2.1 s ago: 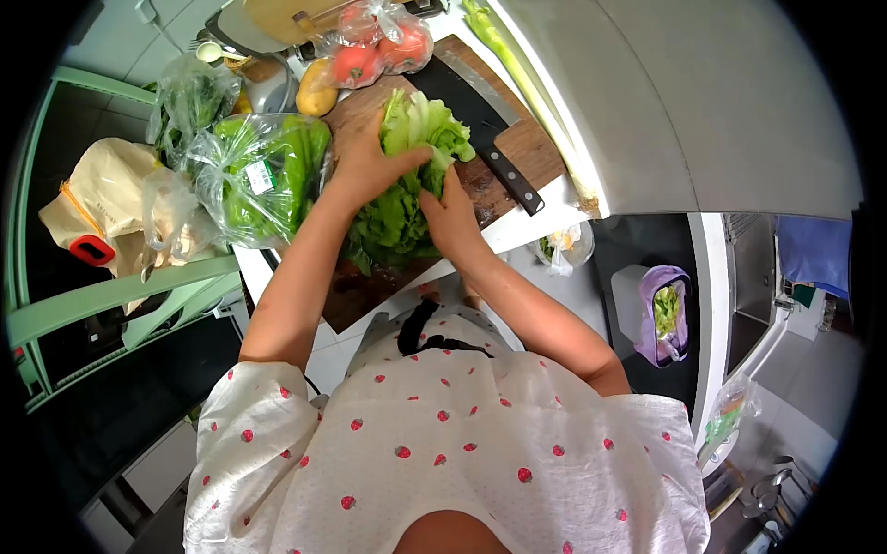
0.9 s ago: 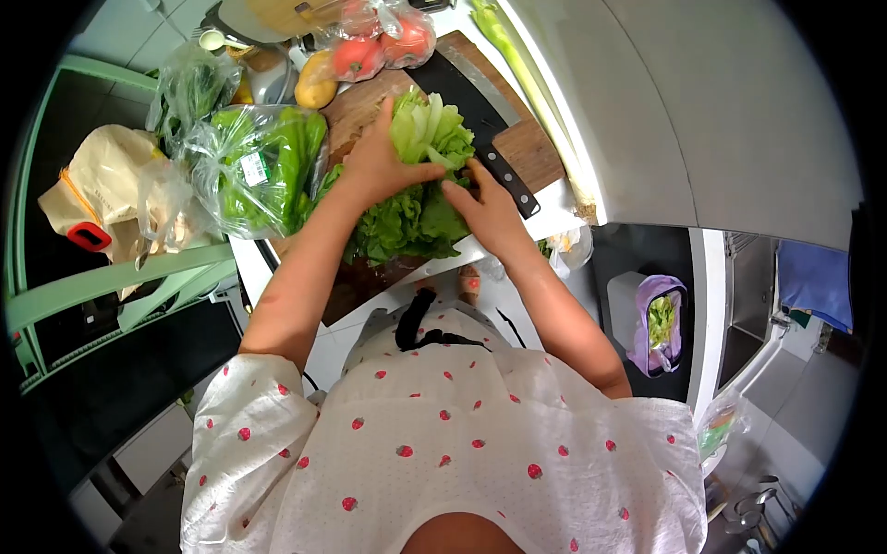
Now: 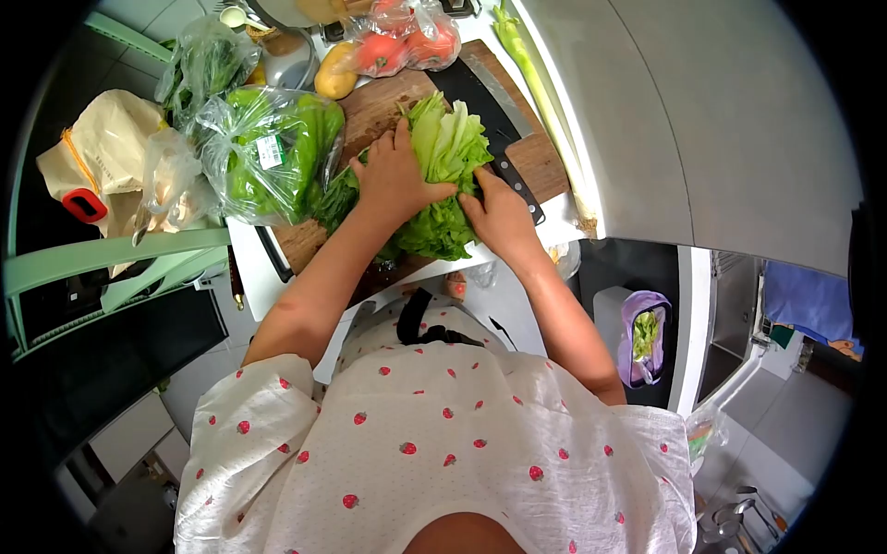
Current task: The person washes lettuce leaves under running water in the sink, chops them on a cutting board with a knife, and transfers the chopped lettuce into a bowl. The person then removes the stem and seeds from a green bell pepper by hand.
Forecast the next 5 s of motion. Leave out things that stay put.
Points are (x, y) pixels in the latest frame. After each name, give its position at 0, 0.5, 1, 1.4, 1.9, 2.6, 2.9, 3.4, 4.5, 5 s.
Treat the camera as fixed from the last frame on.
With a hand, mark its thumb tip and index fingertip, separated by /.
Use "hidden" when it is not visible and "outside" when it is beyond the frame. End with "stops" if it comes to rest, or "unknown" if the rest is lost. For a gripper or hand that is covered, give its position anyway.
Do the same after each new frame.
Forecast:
black cleaver: (485, 122) (486, 116) (552, 123) (488, 135) (481, 137) (466, 137) (443, 131) (431, 126) (483, 112) (459, 136)
left hand: (448, 190)/(398, 123) (445, 185)/(395, 121) (432, 185)/(392, 140) (438, 177)/(404, 137) (428, 189)/(385, 131) (418, 188)/(391, 138) (410, 186)/(392, 139) (406, 188)/(393, 139) (414, 179)/(388, 138) (408, 176)/(373, 135)
right hand: (465, 194)/(477, 172) (511, 183)/(516, 135) (561, 199)/(576, 160) (544, 226)/(556, 211) (542, 215)/(561, 214) (532, 194)/(550, 193) (503, 180)/(522, 180) (482, 170)/(498, 169) (529, 176)/(541, 177) (517, 205)/(538, 204)

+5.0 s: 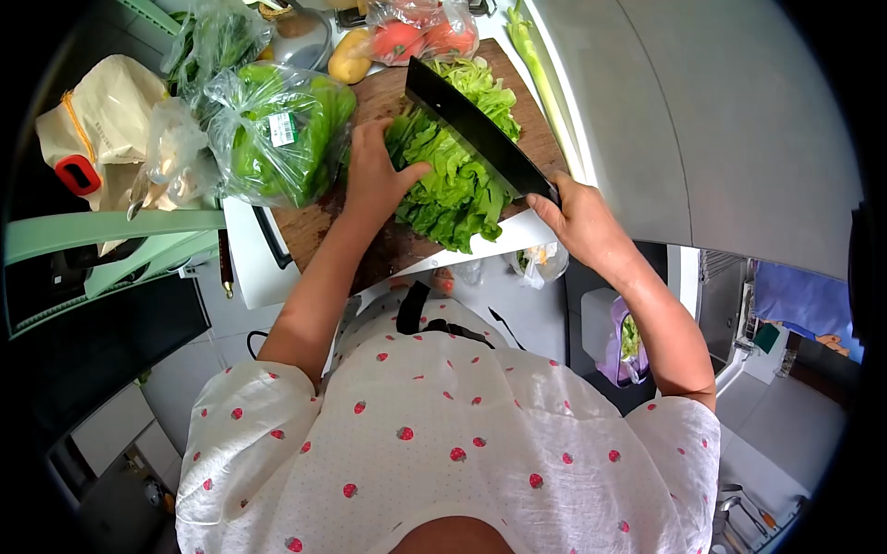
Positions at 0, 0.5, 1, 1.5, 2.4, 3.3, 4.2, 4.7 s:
pile of leafy greens (lettuce): (446, 159) (447, 155) (445, 157) (449, 158) (438, 165) (437, 146) (446, 149) (447, 136)
black cleaver: (475, 129) (435, 129) (412, 106) (499, 162) (494, 125) (416, 144) (562, 124) (542, 98)
left hand: (422, 165)/(391, 121) (412, 162)/(403, 142) (411, 165)/(405, 143) (408, 170)/(400, 142) (404, 172)/(369, 135) (396, 178)/(396, 165) (481, 238)/(472, 203) (394, 181)/(397, 170)
right hand: (534, 198)/(551, 200) (492, 170)/(511, 172) (464, 151)/(480, 153) (559, 233)/(570, 227) (545, 210)/(557, 209) (464, 193)/(481, 192) (573, 194)/(580, 196) (549, 164)/(566, 168)

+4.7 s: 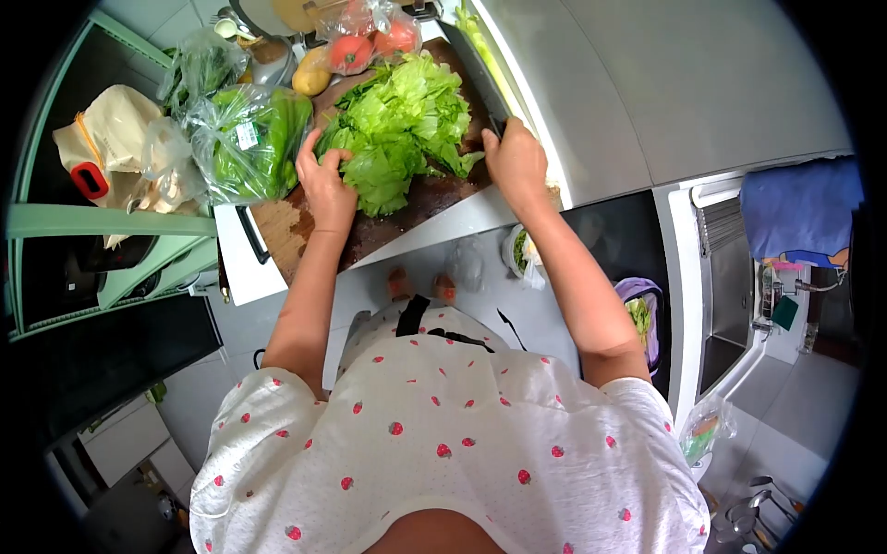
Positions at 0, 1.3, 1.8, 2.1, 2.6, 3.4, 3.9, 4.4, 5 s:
pile of leafy greens (lettuce): (395, 127) (405, 115) (395, 117) (390, 118) (378, 113) stops
black cleaver: (478, 76) (463, 92) stops
white bowl with rabbit print: hidden (688, 478) (688, 478) (688, 478) (685, 483) (694, 479) (685, 441) (590, 355) (423, 222)
left hand: (345, 170)/(343, 158) (344, 177)/(349, 148) (349, 168)/(380, 138) (360, 142)/(365, 115) (603, 247)/(601, 211) (664, 358)/(663, 345) (659, 401)/(663, 386) (554, 340)/(565, 333) (341, 272)/(359, 242)
right hand: (487, 133)/(507, 136) (364, 179)/(362, 150) (446, 241)/(455, 225) (617, 364)/(615, 355) (679, 488)/(673, 479) (682, 483)/(684, 482) (655, 483)/(663, 476) (563, 428)/(572, 412) (483, 269)/(474, 249)

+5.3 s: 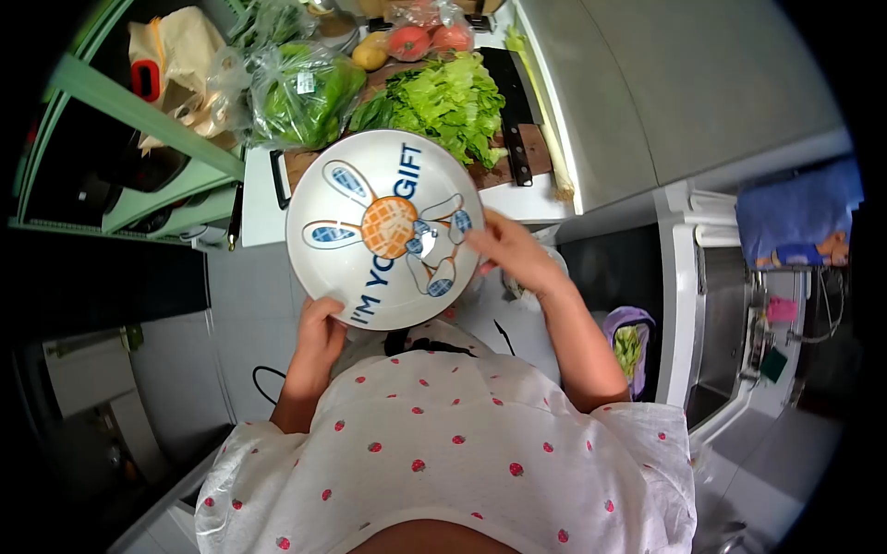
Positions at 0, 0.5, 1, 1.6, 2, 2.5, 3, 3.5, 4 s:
pile of leafy greens (lettuce): (437, 104) (448, 124) (442, 118) (447, 126) (373, 172) (362, 233) (367, 227) (360, 235) (337, 257)
white bowl with rabbit print: (385, 230) (359, 242) (363, 237) (362, 236) (360, 237) (349, 247) (348, 249) (349, 246) (355, 243)
left hand: (339, 303)/(348, 273) (330, 320)/(330, 291) (326, 315)/(329, 290) (331, 318)/(330, 290) (328, 319)/(325, 286) (319, 324)/(318, 296) (319, 325)/(318, 297) (319, 322)/(314, 294) (319, 316)/(317, 287)
right hand: (470, 232)/(471, 214) (480, 116)/(523, 75) (450, 122)/(483, 72) (487, 100)/(494, 82) (401, 176)/(379, 146) (428, 208)/(433, 141) (426, 192)/(420, 143) (452, 144)/(445, 119) (351, 267)/(336, 214)

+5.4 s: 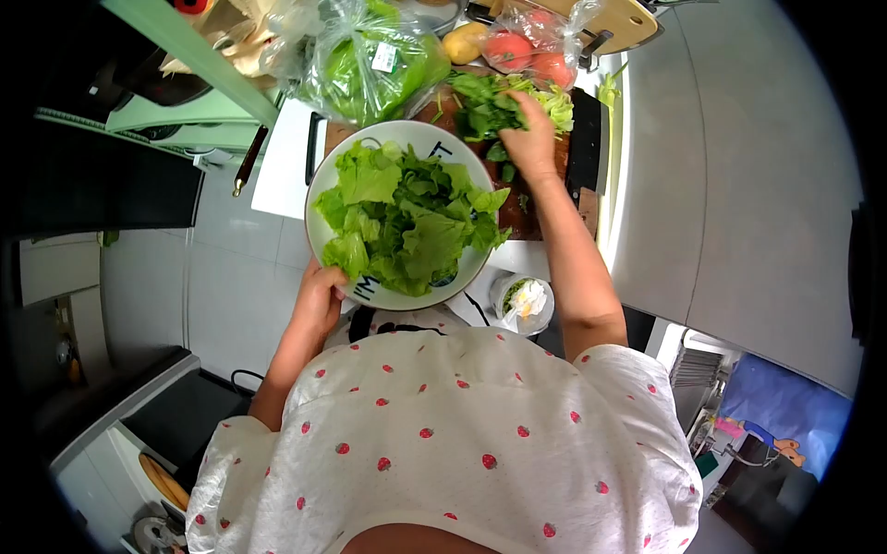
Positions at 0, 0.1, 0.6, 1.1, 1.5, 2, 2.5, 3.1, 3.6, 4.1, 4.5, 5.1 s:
pile of leafy greens (lettuce): (412, 215) (407, 214) (378, 221) (396, 222) (402, 210) (394, 214) (396, 213) (398, 210) (387, 219) stops
white bowl with rabbit print: (402, 215) (401, 213) (399, 213) (405, 210) (401, 212) (392, 214) (393, 211) (398, 209) (396, 210) (388, 214) stops
left hand: (342, 275)/(347, 245) (344, 273)/(347, 241) (346, 271)/(352, 240) (346, 269)/(347, 228) (341, 267)/(343, 236) (332, 268)/(333, 241) (333, 263)/(334, 238) (339, 262)/(338, 236) (341, 264)/(339, 230) (330, 270)/(331, 237) stops
right hand: (505, 126)/(505, 94) (517, 128)/(519, 94) (406, 247)/(398, 165) (365, 268)/(348, 210) (551, 111)/(570, 94) (503, 95)/(519, 74) (481, 160)/(498, 112) (499, 117)/(509, 93) (404, 202)/(380, 144) (490, 139)/(506, 118) (450, 113)/(453, 90) (486, 161)/(482, 146)

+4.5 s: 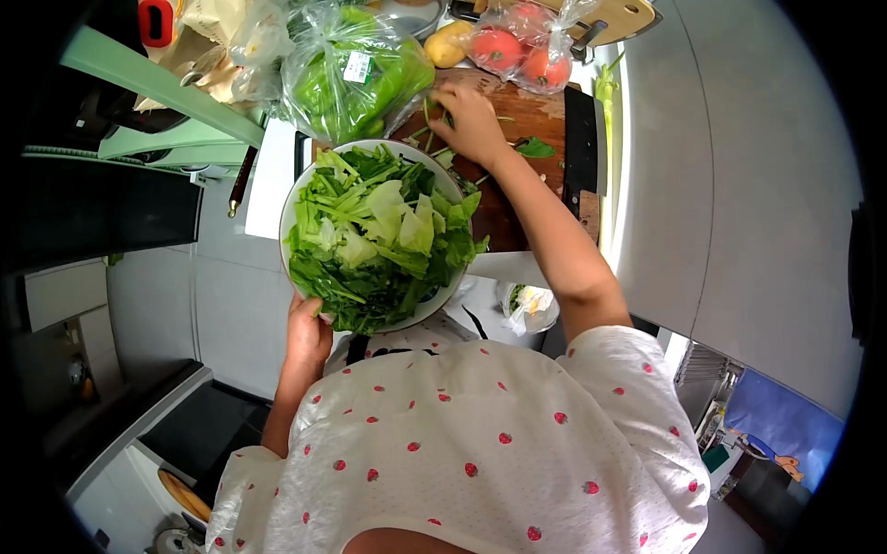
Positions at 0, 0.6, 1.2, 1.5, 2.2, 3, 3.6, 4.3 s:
pile of leafy greens (lettuce): (377, 235) (375, 235) (377, 234) (377, 234) (352, 243) (363, 234) (326, 239) (305, 252)
white bowl with rabbit print: (376, 235) (373, 235) (376, 234) (375, 234) (372, 237) (362, 232) (323, 238) (303, 251)
left hand: (320, 299)/(319, 265) (322, 297)/(320, 265) (322, 297)/(323, 266) (326, 296)/(322, 265) (325, 296)/(323, 265) (308, 299)/(309, 268) (281, 309)/(282, 285) (273, 326)/(273, 302)
right hand: (434, 122)/(436, 97) (476, 172)/(470, 156) (465, 164)/(476, 151) (478, 122)/(489, 118) (336, 277)/(325, 202) (512, 193)/(521, 163) (524, 157)/(542, 148) (487, 99)/(489, 96)

